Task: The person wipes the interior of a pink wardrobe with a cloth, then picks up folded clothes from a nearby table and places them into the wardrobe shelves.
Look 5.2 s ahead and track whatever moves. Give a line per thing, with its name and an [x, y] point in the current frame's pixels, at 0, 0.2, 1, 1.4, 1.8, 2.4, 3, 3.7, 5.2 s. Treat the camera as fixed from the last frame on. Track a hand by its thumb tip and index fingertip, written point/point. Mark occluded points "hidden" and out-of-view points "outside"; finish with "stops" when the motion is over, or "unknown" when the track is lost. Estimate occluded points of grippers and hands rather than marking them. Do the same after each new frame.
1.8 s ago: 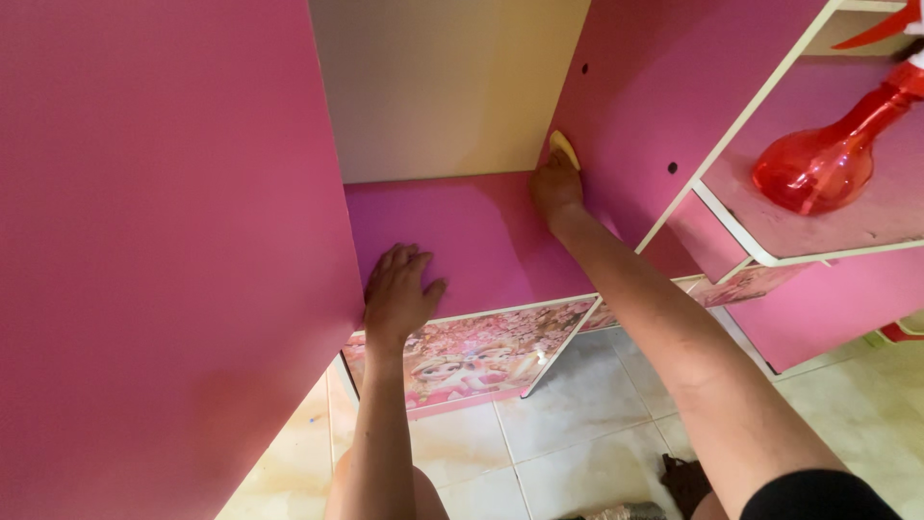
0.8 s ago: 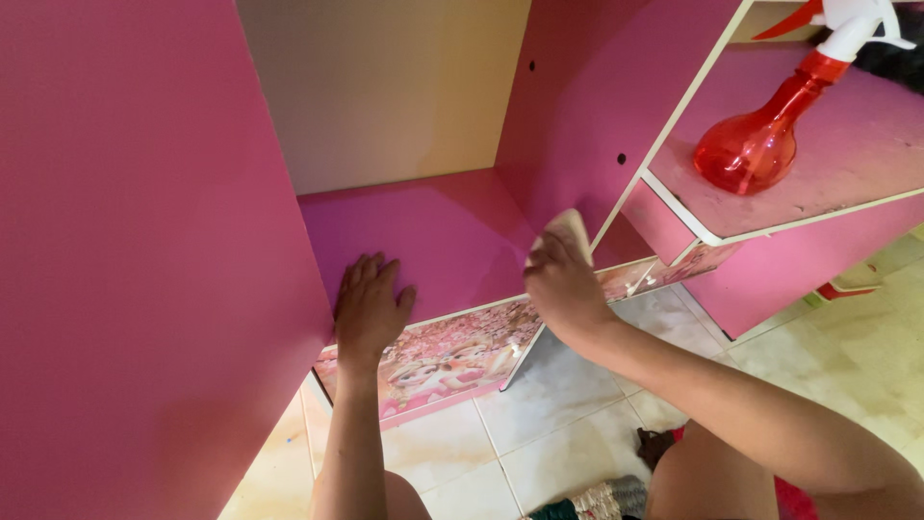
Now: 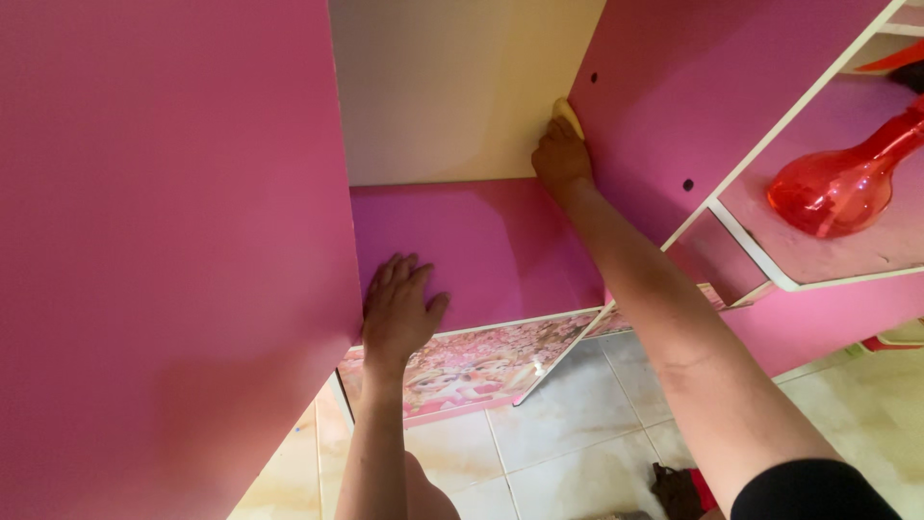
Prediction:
yellow cleaning cloth: [567, 117] [574, 121] [647, 218] [655, 267] [551, 158] [574, 96] [612, 129] [672, 245] [546, 121]
left hand: [444, 294]/[427, 263] [445, 297]/[426, 265] [445, 293]/[429, 265] [442, 292]/[426, 262] [440, 295]/[423, 265] [438, 290]/[423, 264] [440, 291]/[426, 263] [440, 291]/[433, 272] [554, 133]/[537, 118]
right hand: [545, 158]/[550, 156] [548, 162]/[555, 157] [623, 268]/[628, 264] [611, 309]/[609, 301] [533, 199]/[533, 179] [552, 145]/[558, 138] [587, 184]/[600, 185] [634, 303]/[634, 287] [531, 271]/[531, 269]

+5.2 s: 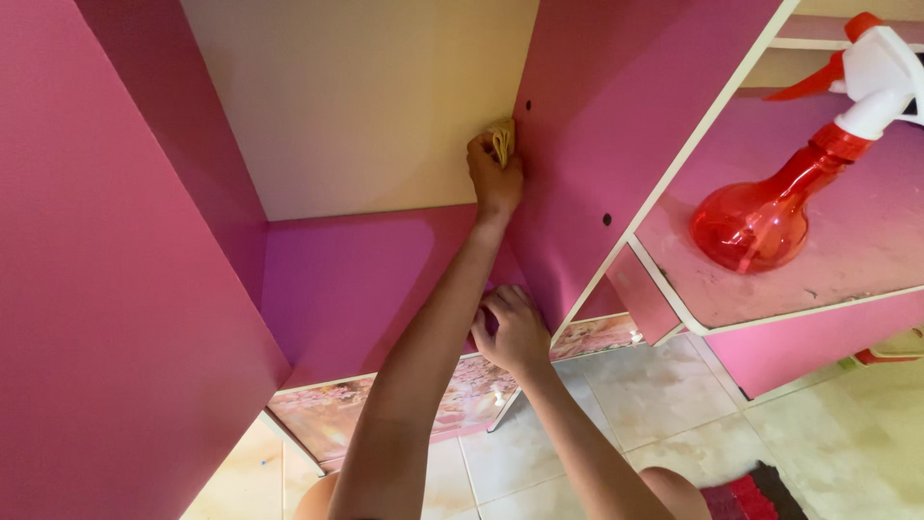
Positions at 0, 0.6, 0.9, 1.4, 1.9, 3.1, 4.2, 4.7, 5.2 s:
yellow cleaning cloth: [501, 140] [518, 121] [525, 133] [563, 199] [616, 269] [517, 105] [615, 236] [525, 153] [534, 91]
left hand: [510, 153]/[491, 138] [513, 144]/[516, 101] [519, 155]/[521, 117] [560, 233]/[566, 180] [599, 312]/[628, 248] [507, 128]/[508, 83] [610, 281]/[626, 214] [516, 190]/[520, 131] [528, 118]/[527, 72]
right hand: [480, 312]/[481, 309] [478, 313]/[480, 298] [475, 319]/[480, 299] [468, 326]/[481, 290] [469, 324]/[478, 296] [472, 315]/[482, 287] [471, 324]/[479, 297] stops

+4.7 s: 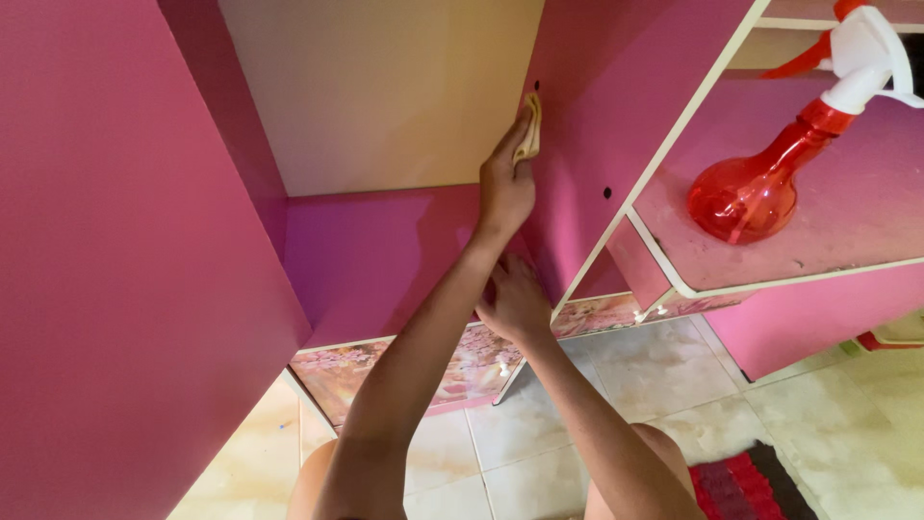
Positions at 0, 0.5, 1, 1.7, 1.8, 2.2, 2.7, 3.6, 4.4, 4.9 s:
yellow cleaning cloth: [530, 127] [541, 71] [584, 118] [611, 200] [568, 157] [544, 52] [574, 67] [645, 177] [545, 41] [575, 47]
left hand: [521, 163]/[526, 106] [535, 96]/[536, 51] [584, 148]/[587, 88] [576, 238]/[604, 174] [545, 197]/[560, 136] [533, 77]/[540, 31] [568, 99]/[568, 44] [628, 227]/[663, 149] [532, 68]/[537, 24] [565, 71]/[568, 23]

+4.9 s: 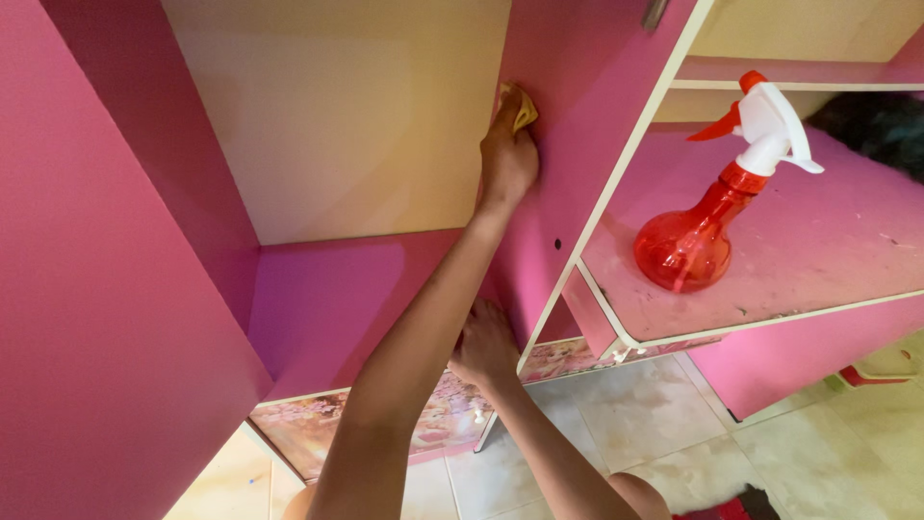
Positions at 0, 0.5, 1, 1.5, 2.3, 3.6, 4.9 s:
yellow cleaning cloth: [523, 110] [557, 162] [578, 238] [481, 135] [511, 167] [479, 187] [547, 248]
left hand: [515, 131]/[515, 88] [554, 199]/[558, 135] [576, 277]/[589, 210] [475, 158]/[480, 108] [503, 201]/[512, 149] [468, 219]/[478, 167] [541, 272]/[545, 225]

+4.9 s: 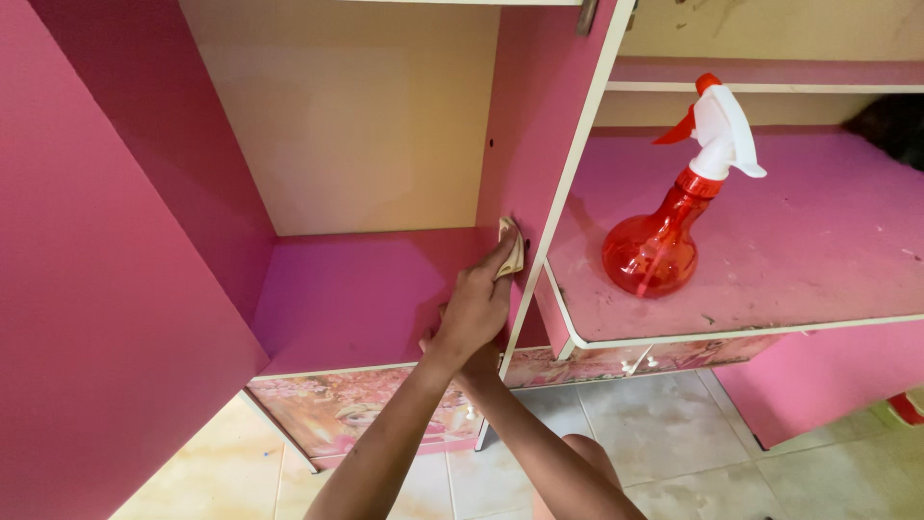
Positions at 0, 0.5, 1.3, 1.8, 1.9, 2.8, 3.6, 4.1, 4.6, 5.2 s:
yellow cleaning cloth: [511, 248] [510, 261] [493, 99] [512, 145] [519, 161] [474, 115] [510, 196] [516, 273] [469, 131] [475, 227]
left hand: [505, 271]/[511, 226] [504, 273]/[513, 224] [489, 118]/[489, 80] [508, 172]/[509, 123] [515, 193]/[515, 138] [471, 128]/[471, 89] [505, 230]/[506, 178] [494, 308]/[520, 250] [466, 145]/[465, 106] [465, 234]/[476, 204]

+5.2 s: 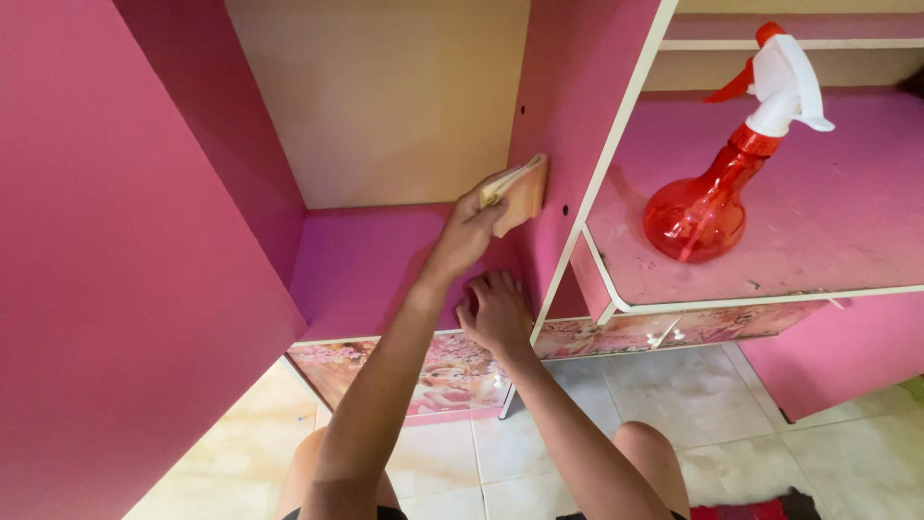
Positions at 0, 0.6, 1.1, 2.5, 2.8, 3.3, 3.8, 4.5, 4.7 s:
yellow cleaning cloth: [517, 194] [444, 288] [460, 282] [287, 231] [296, 216] [287, 183] [294, 255] [290, 157] [285, 160]
left hand: [507, 201]/[519, 170] [430, 289]/[435, 278] [347, 280]/[349, 276] [344, 305]/[338, 311] [342, 307]/[338, 313] [343, 301]/[337, 305] stops
right hand: [465, 298]/[474, 284] [447, 299]/[456, 270] [464, 274]/[466, 268] [284, 244]/[277, 246] [296, 211]/[286, 201] [288, 197]/[277, 183] [287, 257]/[279, 256] [294, 169]/[285, 150] [288, 175]/[276, 156]

